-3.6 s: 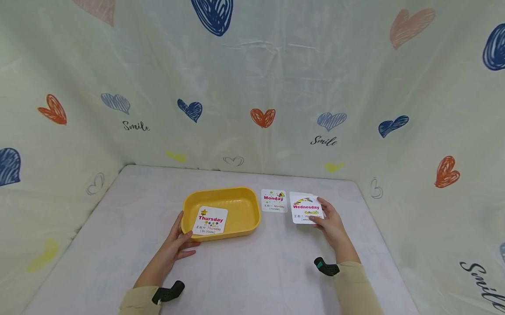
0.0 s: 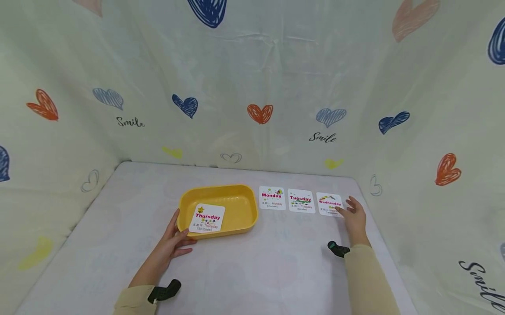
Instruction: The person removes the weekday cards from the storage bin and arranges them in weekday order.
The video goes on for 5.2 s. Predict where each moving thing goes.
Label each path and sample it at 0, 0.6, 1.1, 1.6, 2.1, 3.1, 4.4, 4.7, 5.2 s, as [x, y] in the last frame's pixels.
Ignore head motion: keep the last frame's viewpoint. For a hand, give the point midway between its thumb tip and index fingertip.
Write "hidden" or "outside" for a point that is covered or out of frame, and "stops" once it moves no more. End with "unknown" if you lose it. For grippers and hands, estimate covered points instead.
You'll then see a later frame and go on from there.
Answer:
right hand: [344, 203] [320, 199] [295, 200] [264, 199] [238, 203] [214, 214] [217, 215] stops

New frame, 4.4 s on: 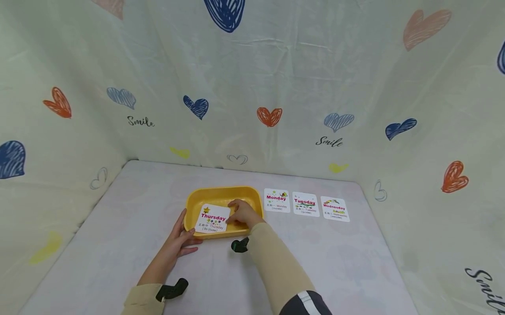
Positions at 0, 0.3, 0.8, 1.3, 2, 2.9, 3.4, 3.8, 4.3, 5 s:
Thursday card: [212, 219] [212, 219] [214, 218] [214, 218] [216, 213] [238, 204] [251, 207] [258, 211] [269, 216] [278, 225]
yellow plastic storage bin: [224, 213] [224, 213] [225, 212] [224, 212] [224, 212] [215, 209] stops
left hand: [186, 220] [185, 220] [185, 220] [186, 220] [185, 219] [175, 214] stops
right hand: [223, 215] [223, 215] [225, 214] [226, 211] [227, 201] [251, 193] [263, 197] [271, 202] [282, 209] [285, 217]

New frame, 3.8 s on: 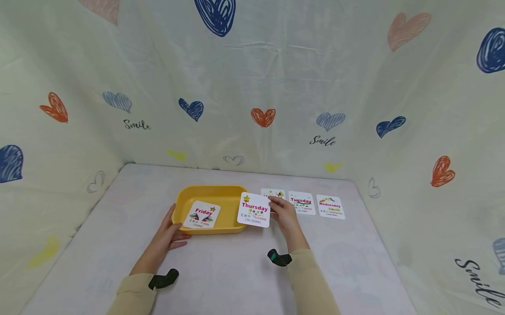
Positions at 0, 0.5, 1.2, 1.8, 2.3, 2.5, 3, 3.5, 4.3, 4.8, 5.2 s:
Thursday card: [254, 210] [265, 215] [274, 223] stops
right hand: [267, 201] [278, 208] [281, 216] [281, 219] [282, 220] [282, 221] [281, 221] [282, 220] [282, 218] [261, 209] [234, 210]

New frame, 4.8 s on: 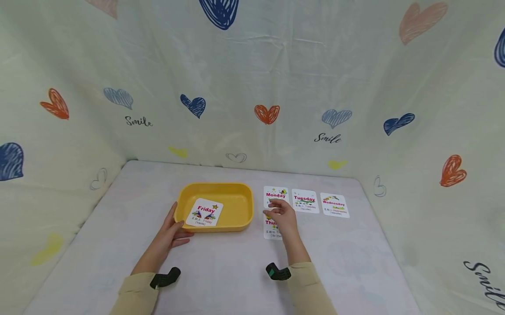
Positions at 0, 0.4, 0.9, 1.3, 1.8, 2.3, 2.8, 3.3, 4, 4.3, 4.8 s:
Friday card: [204, 213] [204, 213] [204, 213] [204, 213] [204, 213] [204, 213] [204, 213] [205, 212] [203, 212] [202, 213] [206, 201]
right hand: [264, 208] [237, 209] [215, 211] [211, 211] [209, 213] [210, 213] [213, 211] [214, 211] [213, 209] [210, 208] [215, 193]

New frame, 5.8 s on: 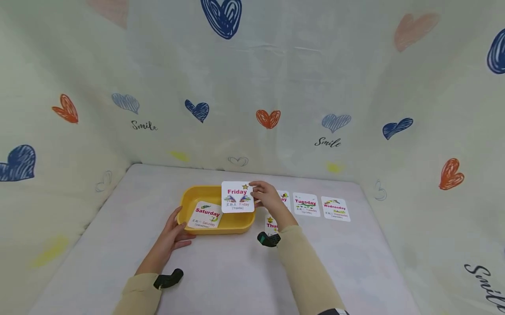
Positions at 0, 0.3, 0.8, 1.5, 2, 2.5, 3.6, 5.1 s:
Friday card: [238, 197] [252, 201] [264, 207] [286, 224] [301, 225] [309, 229] stops
right hand: [246, 189] [261, 191] [277, 203] [293, 221] [303, 224] [311, 229] [315, 231] [317, 232]

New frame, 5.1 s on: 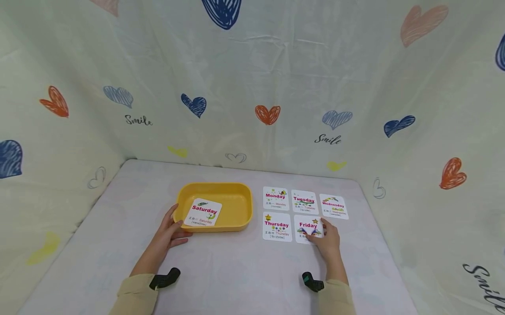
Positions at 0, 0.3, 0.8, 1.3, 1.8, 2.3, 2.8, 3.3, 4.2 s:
right hand: [316, 230] [316, 231] [320, 218] [281, 211] [240, 209] [219, 207] [210, 212] stops

